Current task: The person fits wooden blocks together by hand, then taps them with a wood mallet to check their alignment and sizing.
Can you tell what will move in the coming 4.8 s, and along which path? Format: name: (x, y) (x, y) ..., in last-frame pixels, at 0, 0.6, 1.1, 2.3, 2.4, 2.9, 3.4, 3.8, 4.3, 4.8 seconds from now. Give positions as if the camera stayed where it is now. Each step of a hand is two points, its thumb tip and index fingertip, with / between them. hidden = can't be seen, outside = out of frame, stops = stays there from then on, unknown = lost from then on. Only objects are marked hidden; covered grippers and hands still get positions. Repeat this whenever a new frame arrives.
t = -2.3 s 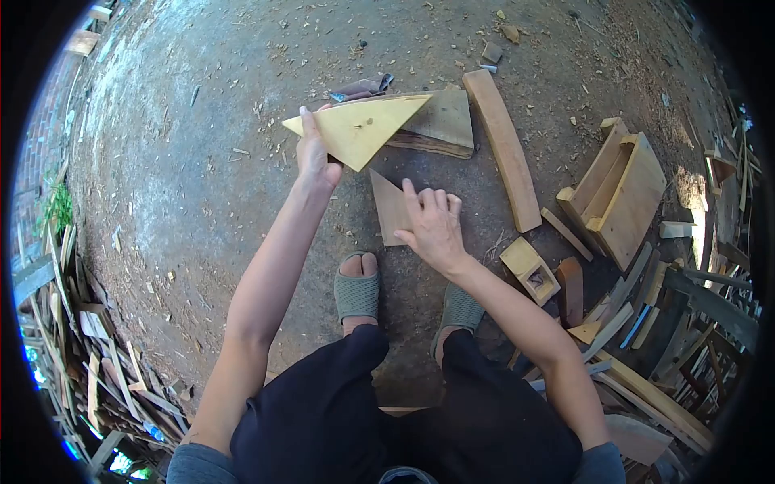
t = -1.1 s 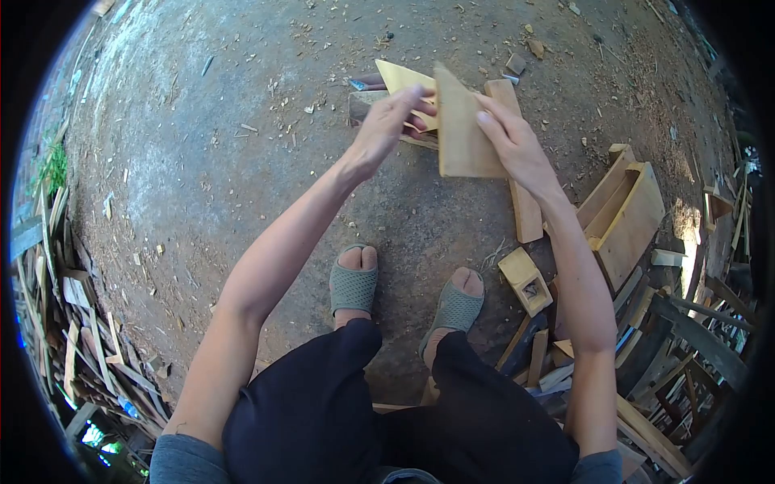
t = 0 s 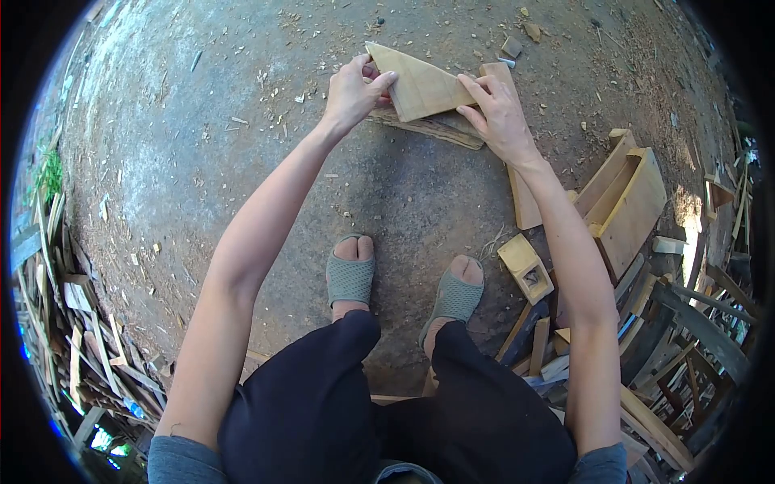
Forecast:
yellow triangular wood board: hidden hidden hidden (430, 111) (431, 111) (425, 113) (421, 114) (414, 121) (415, 126) (423, 128)
tan triangular wood board: (418, 87) (420, 87) (422, 87) (425, 88) (425, 85) (424, 87) (426, 88) (428, 90) (426, 92) (432, 94)
long wooden mallet stick: (518, 169) (518, 169) (518, 169) (518, 169) (518, 169) (518, 169) (518, 169) (518, 169) (518, 169) (515, 131)
left hand: (395, 73)/(382, 58) (394, 74)/(377, 64) (400, 73)/(379, 55) (404, 67)/(394, 45) (405, 53)/(392, 38) (411, 55)/(403, 46) (408, 61)/(400, 47) (404, 70)/(394, 57) (385, 55)/(386, 57) (394, 113)/(393, 68)
right hand: (462, 109)/(462, 76) (472, 104)/(470, 73) (474, 108)/(471, 81) (475, 102)/(472, 76) (476, 99)/(473, 73) (474, 106)/(475, 79) (474, 110)/(473, 81) (476, 100)/(470, 71) (474, 110)/(482, 69) (503, 162)/(531, 138)

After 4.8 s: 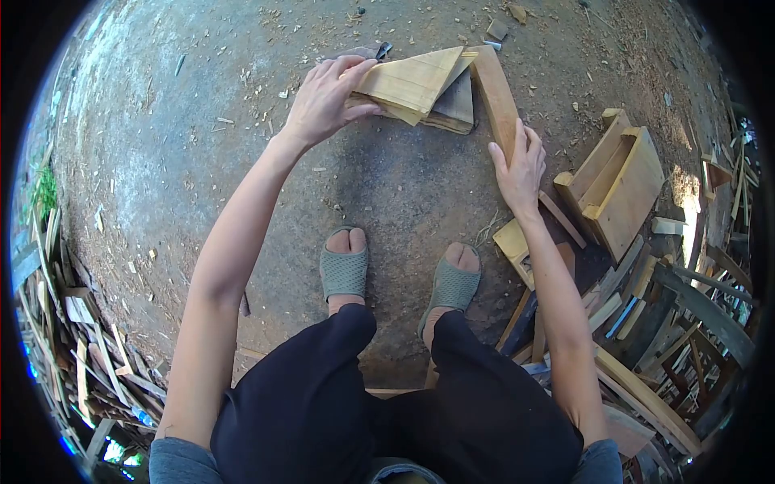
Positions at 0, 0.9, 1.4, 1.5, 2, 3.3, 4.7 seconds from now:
tan triangular wood board: (415, 80) (413, 83) (408, 88) (408, 88) (409, 87) (403, 86) (393, 80)
long wooden mallet stick: (501, 111) (513, 110) (458, 88) (451, 91) (454, 92) (451, 85) (416, 72)
left hand: (377, 101)/(373, 56) (367, 91)/(390, 63) (367, 95)/(391, 70) (366, 96)/(390, 71) (376, 90)/(391, 62) (368, 83)/(332, 82) (363, 74)/(333, 76)
right hand: (493, 146)/(521, 120) (504, 155)/(535, 135) (462, 151)/(497, 117) (459, 153)/(490, 115) (459, 154)/(490, 111) (457, 150)/(489, 104) (430, 139)/(439, 86)

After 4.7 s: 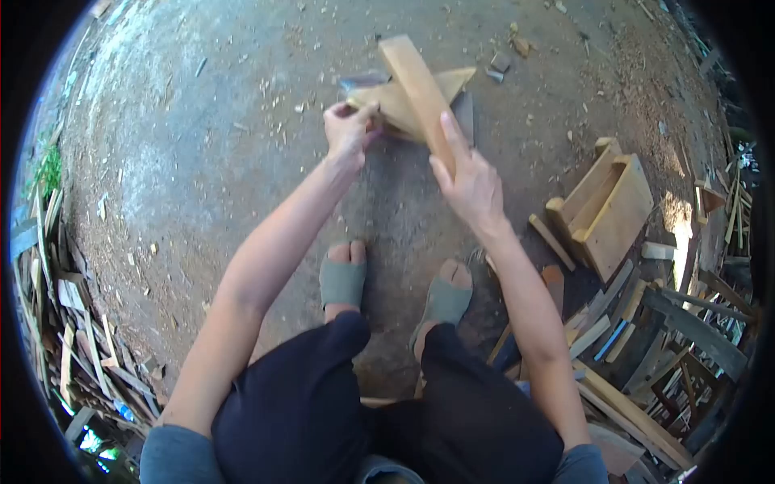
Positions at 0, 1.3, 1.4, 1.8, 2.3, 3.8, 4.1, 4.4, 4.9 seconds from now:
yellow triangular wood board: (409, 132) (405, 132) (406, 131) (407, 129) hidden (408, 147) (410, 154) (395, 147) (414, 153)
tan triangular wood board: (402, 104) (404, 104) (414, 102) (416, 102) (425, 98) hidden hidden (390, 171) (413, 173)
long wooden mallet stick: (425, 99) (429, 86) (456, 62) (469, 63) (487, 112) (521, 149) stops
left hand: (376, 96)/(347, 96) (365, 124)/(370, 92) (363, 125)/(369, 94) (366, 124)/(368, 93) (396, 131)/(404, 82) (392, 91)/(433, 114) (391, 98)/(425, 117) (367, 132)/(416, 140) (347, 126)/(375, 143)
right hand: (433, 161)/(444, 113) (444, 155)/(462, 136) (460, 131)/(484, 110) (458, 132)/(477, 127) (488, 173)/(505, 160) (495, 159)/(477, 156) (490, 162)/(474, 160) (469, 168)/(462, 168) (462, 175)/(480, 190)

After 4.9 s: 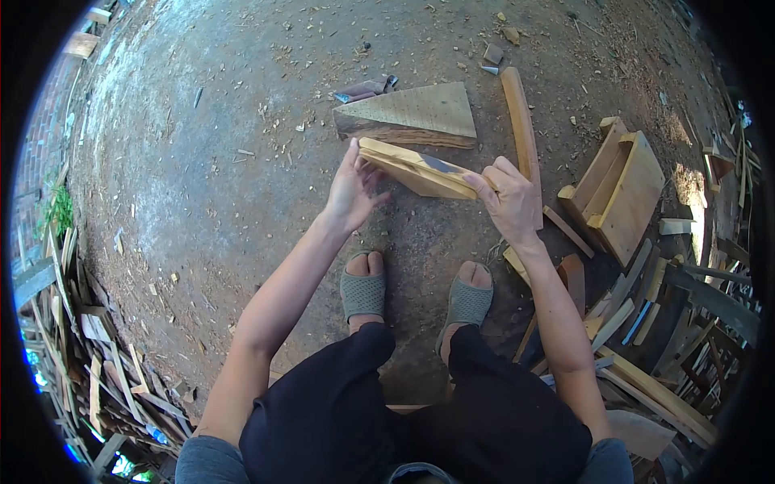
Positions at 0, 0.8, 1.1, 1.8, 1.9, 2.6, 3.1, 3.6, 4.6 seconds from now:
yellow triangular wood board: (418, 160) (416, 167) (426, 159) (389, 166) (394, 163) (425, 148) (443, 140) (433, 125) (415, 136)
tan triangular wood board: (419, 180) (420, 186) (424, 189) (381, 194) (380, 196) (399, 176) (427, 121) (419, 107) (408, 107)
long wooden mallet stick: (524, 140) (524, 140) (524, 140) (524, 140) (524, 140) (524, 140) (524, 140) (522, 132) (428, 73)
left hand: (349, 141)/(379, 154) (366, 153)/(376, 155) (382, 156)/(385, 152) (331, 143)/(373, 145) (328, 141)/(372, 144) (355, 117)/(394, 127) (409, 147)/(402, 145) (393, 137)/(397, 140) (392, 145)/(392, 154)
right hand: (467, 177)/(488, 190) (473, 176)/(484, 190) (494, 167)/(483, 191) (427, 230)/(429, 188) (426, 232)/(429, 189) (436, 216)/(451, 175) (420, 205)/(418, 174) (518, 185)/(538, 168) (447, 153)/(466, 132)

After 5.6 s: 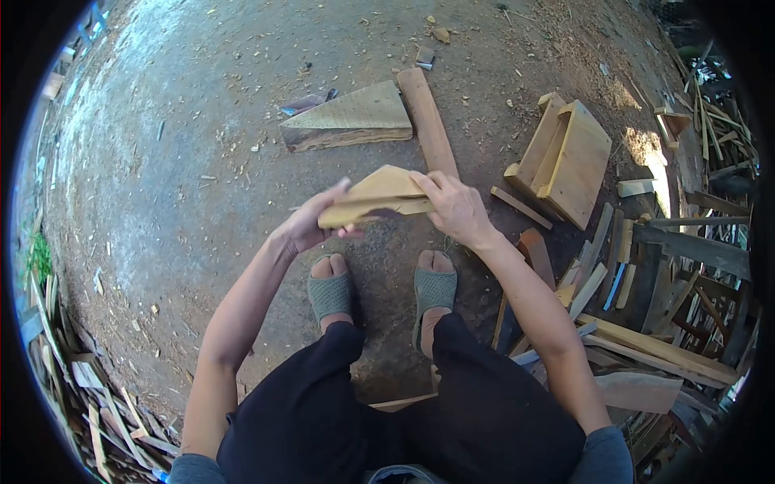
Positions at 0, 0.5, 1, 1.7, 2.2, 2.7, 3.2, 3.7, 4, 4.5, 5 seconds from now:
yellow triangular wood board: (373, 212) (373, 194) (527, 209) (603, 278) stops
thick gray-brown wedge slab: (354, 117) (354, 117) (354, 117) (354, 117) (354, 117) (354, 117) (354, 117) (354, 117) (354, 117) (372, 143) (403, 171)
small wood triangle with attached block: (566, 294) (566, 294) (566, 294) (566, 294) (566, 294) (566, 288) (571, 272) (510, 215) (448, 168) (422, 175) (397, 197)
left hand: (343, 179)/(363, 204) (337, 210)/(351, 208) (282, 230)/(295, 220) (220, 313)/(239, 271) (456, 377)/(460, 287) (420, 306)/(421, 249) (438, 329)/(429, 288) (441, 279)/(444, 209) (360, 174)/(365, 109) (350, 175)/(338, 134) (385, 185)/(394, 184)
right hand: (424, 211)/(417, 175) (410, 230)/(419, 206) (540, 238)/(510, 233) (606, 284)/(589, 271) (569, 311)/(559, 308) (563, 295)/(580, 285) (591, 278)/(571, 256) (541, 218)/(506, 202) (477, 161)/(448, 155) (454, 150)/(400, 163) (404, 195)/(400, 173)

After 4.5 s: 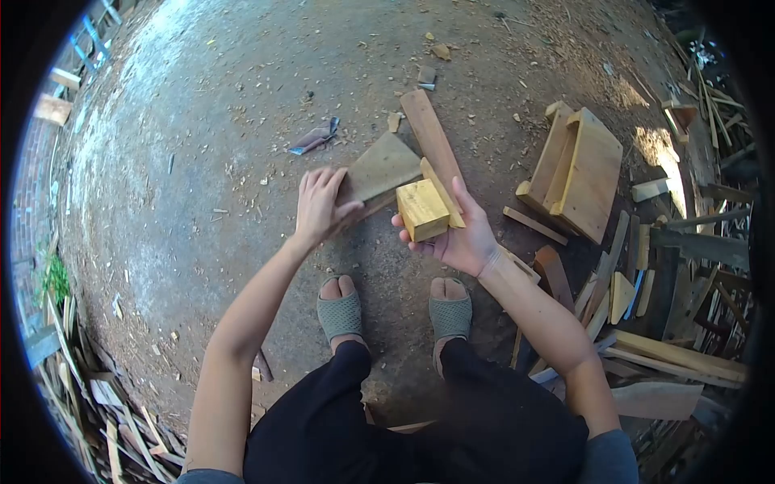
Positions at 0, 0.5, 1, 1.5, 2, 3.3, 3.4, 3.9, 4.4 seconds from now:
long wooden mallet stick: (434, 145) (434, 145) (434, 145) (440, 161) (444, 161) (421, 148) (395, 164) (394, 172) (400, 168)
thick gray-brown wedge slab: (378, 174) (402, 215) stops
small wood triangle with attached block: (429, 206) (405, 230) (393, 212) (376, 202) (380, 200) stops
left hand: (359, 206)/(344, 165) (392, 218)/(402, 215) (390, 234)/(371, 194) (375, 220)/(362, 186) (383, 217)/(370, 182) (384, 207)/(360, 177) (387, 211)/(369, 178) stops
right hand: (460, 178)/(406, 195) (410, 230)/(406, 205) (412, 212)/(409, 195) (458, 212)/(476, 185) (468, 201)/(482, 176) (442, 218)/(457, 199) (425, 224)/(439, 196) (431, 234)/(441, 207) (427, 231)/(441, 204)

